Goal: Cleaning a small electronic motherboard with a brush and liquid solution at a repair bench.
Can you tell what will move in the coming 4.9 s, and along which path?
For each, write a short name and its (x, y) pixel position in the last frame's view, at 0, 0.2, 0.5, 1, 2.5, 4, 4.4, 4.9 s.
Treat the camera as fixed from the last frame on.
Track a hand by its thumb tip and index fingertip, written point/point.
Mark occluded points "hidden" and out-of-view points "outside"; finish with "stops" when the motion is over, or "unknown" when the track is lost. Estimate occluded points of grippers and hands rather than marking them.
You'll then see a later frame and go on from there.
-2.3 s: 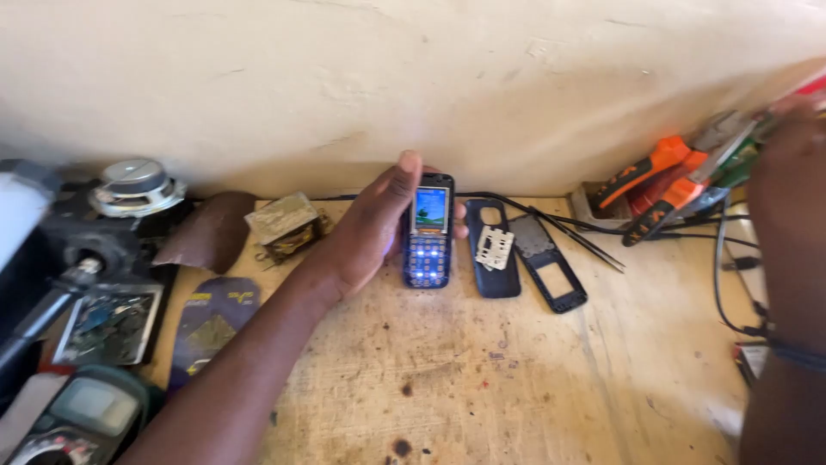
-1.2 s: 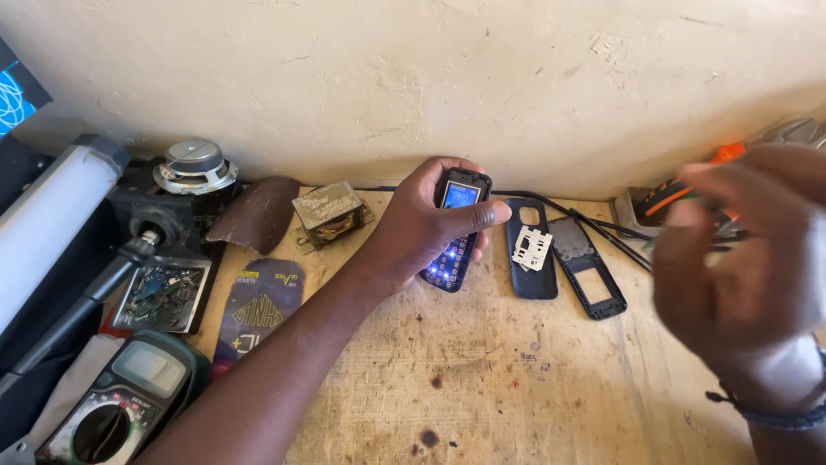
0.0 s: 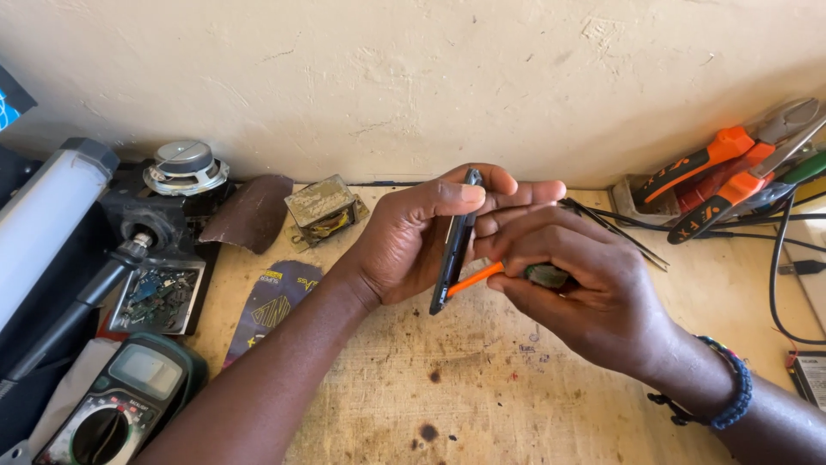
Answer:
black phone with exposed keypad board: (454, 245) (448, 232) (434, 228) (447, 228) (459, 228) (458, 226) (459, 254) (470, 282)
orange phone battery: (475, 278) (545, 221) (585, 213) (531, 238) hidden hidden (528, 258) (528, 258)
green toothbrush: (547, 274) (643, 213) (642, 182) hidden (525, 255) (531, 248) (539, 221) (622, 209)
left hand: (476, 202)/(510, 196) (482, 189)/(492, 182) (484, 198)/(463, 176) (485, 193)/(470, 179) (416, 141)/(481, 180) (423, 142)/(484, 187) (446, 156)/(492, 208) (502, 226)/(501, 243)
right hand: (492, 281)/(512, 271) (567, 221)/(585, 202) (592, 191)/(587, 187) (544, 208)/(531, 210) (489, 253)/(479, 265) (483, 255)/(474, 249) (516, 224)/(519, 208) (591, 160)/(552, 184)

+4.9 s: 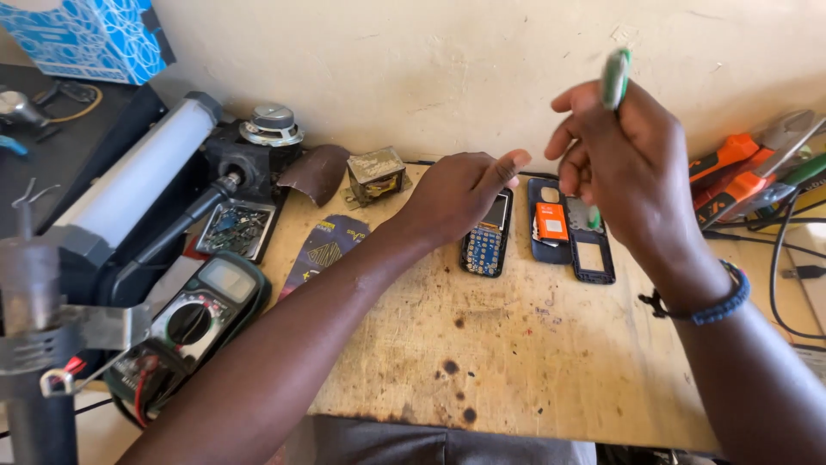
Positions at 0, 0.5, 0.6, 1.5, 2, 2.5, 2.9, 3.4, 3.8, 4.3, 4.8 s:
black phone with exposed keypad board: (488, 229) (470, 211) stops
green toothbrush: (605, 136) (561, 151) (552, 141) (562, 144) (576, 150) (581, 146) (588, 138) (570, 136) (555, 147) (545, 156) (533, 174)
clear plastic bottle with white cap: hidden outside outside outside outside hidden (449, 184) (477, 117) (457, 120) (463, 121) (412, 124)
left hand: (517, 153)/(516, 192) (497, 128)/(492, 166) (462, 88)/(473, 143) outside outside outside (494, 195)/(487, 86) (499, 159)/(502, 74) (472, 156)/(488, 76) (486, 163)/(479, 84) (419, 146)/(475, 108)
right hand: (582, 95)/(556, 121) (540, 103)/(527, 121) (533, 97)/(519, 113) (539, 109)/(535, 129) (555, 108)/(550, 131) (561, 104)/(553, 128) (561, 107)/(555, 126) (554, 154)/(536, 127) (540, 160)/(535, 166) (535, 162)/(537, 158) (523, 174)/(520, 169)

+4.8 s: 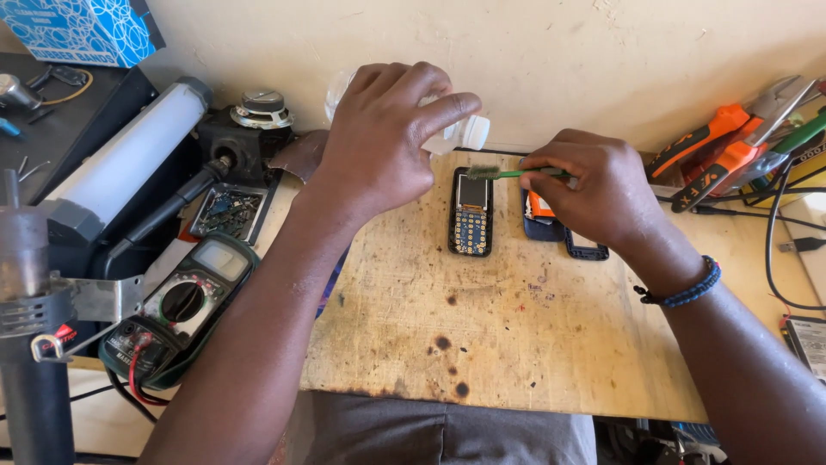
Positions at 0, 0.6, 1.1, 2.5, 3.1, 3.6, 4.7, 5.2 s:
green toothbrush: (537, 173) (527, 172) (519, 173) (513, 178) (511, 179) (509, 179) (510, 177) (550, 153)
clear plastic bottle with white cap: (403, 116) (387, 104) (389, 100) (396, 98) (397, 98) (397, 98) (397, 99) (418, 86)
left hand: (412, 141)/(473, 100) (399, 121)/(448, 98) (408, 121)/(456, 102) (416, 122)/(458, 112) (414, 127)/(460, 113) (419, 128)/(465, 109) (420, 131)/(466, 110) (459, 105)/(421, 16)
right hand: (526, 173)/(523, 167) (508, 173)/(510, 164) (501, 177)/(504, 166) (495, 181)/(498, 171) (494, 182)/(496, 172) (492, 183)/(494, 172) (493, 181)/(496, 170) (534, 153)/(535, 153)

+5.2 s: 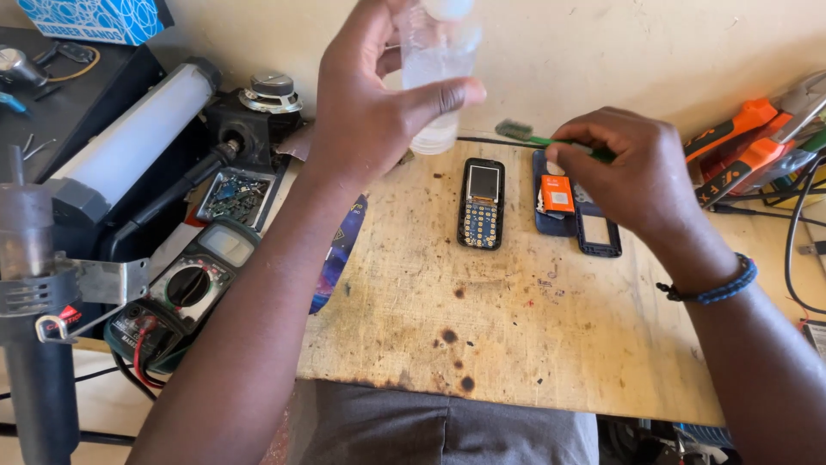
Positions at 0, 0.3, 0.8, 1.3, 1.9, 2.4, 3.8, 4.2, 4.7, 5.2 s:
green toothbrush: (569, 146) (584, 140) (583, 149) (576, 203) (570, 204) (553, 220) (544, 205) (547, 212) (566, 214) (554, 209)
clear plastic bottle with white cap: (436, 71) (440, 85) (440, 98) stops
left hand: (480, 92)/outside (477, 103)/(425, 20) (483, 117)/(411, 45) (449, 238)/(468, 176) (475, 268)/(484, 139) (487, 270)/(494, 137) (484, 267)/(491, 139) (485, 268)/(488, 138) (484, 266)/(489, 136) (483, 267)/(491, 150)
right hand: (552, 146)/(553, 146) (567, 146)/(573, 149) (557, 156)/(570, 156) (556, 215)/(557, 209) (546, 216)/(548, 209) (531, 218)/(540, 222) (526, 213)/(540, 219) (529, 218)/(547, 222) (547, 217)/(562, 224) (540, 211)/(550, 220)

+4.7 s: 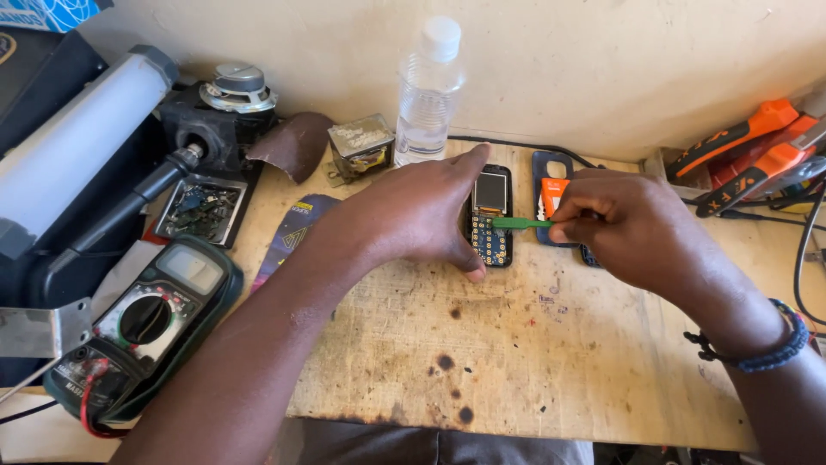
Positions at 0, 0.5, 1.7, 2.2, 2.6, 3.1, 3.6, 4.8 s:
orange phone battery: (554, 196) (554, 196) (554, 196) (554, 196) (554, 196) (554, 196) (554, 196) (579, 191)
green toothbrush: (568, 225) (557, 220) (572, 237) (569, 231) (557, 227) (559, 252) (702, 191) (716, 256)
left hand: (479, 286)/(484, 138) (479, 286)/(486, 154) (480, 288)/(485, 138) (483, 278)/(488, 144) (482, 281)/(490, 142) (482, 283)/(490, 139) (478, 288)/(496, 147) (542, 171)/(505, 159)
right hand: (547, 228)/(564, 237) (539, 222)/(551, 233) (549, 245)/(561, 245) (543, 242)/(550, 244) (525, 237)/(541, 242) (542, 261)/(550, 262) (676, 159)/(660, 144) (567, 221)/(560, 182)

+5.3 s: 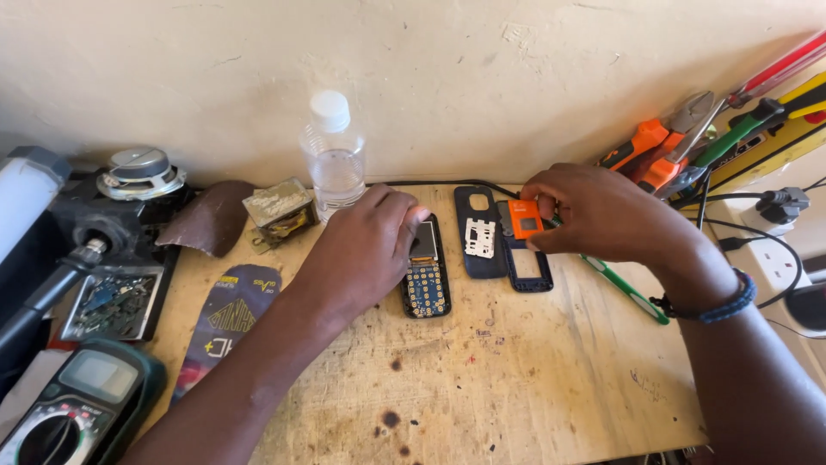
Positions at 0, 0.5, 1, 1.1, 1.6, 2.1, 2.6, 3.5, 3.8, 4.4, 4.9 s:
white keypad dome sheet: (479, 238) (479, 234) (486, 229) (492, 220) (457, 222) (455, 225) (474, 220) (507, 223) (506, 221) (501, 219) (472, 233)
left hand: (421, 213)/(415, 209) (397, 237)/(414, 197) (381, 237)/(412, 203) (381, 239)/(411, 203) (420, 220)/(433, 218) (413, 213)/(424, 206) (428, 199)/(442, 225) (504, 215)/(514, 208) (472, 221)/(517, 207) (449, 209)/(479, 185) (434, 222)/(443, 232)
right hand: (536, 239)/(535, 209) (487, 241)/(489, 218) (500, 225)/(498, 223) (510, 213)/(508, 212) (477, 218)/(475, 211) (477, 217)/(489, 233) (504, 208)/(503, 229) (543, 201)/(525, 225) (545, 202)/(533, 225) (532, 203)/(514, 216) (480, 222)/(494, 231)

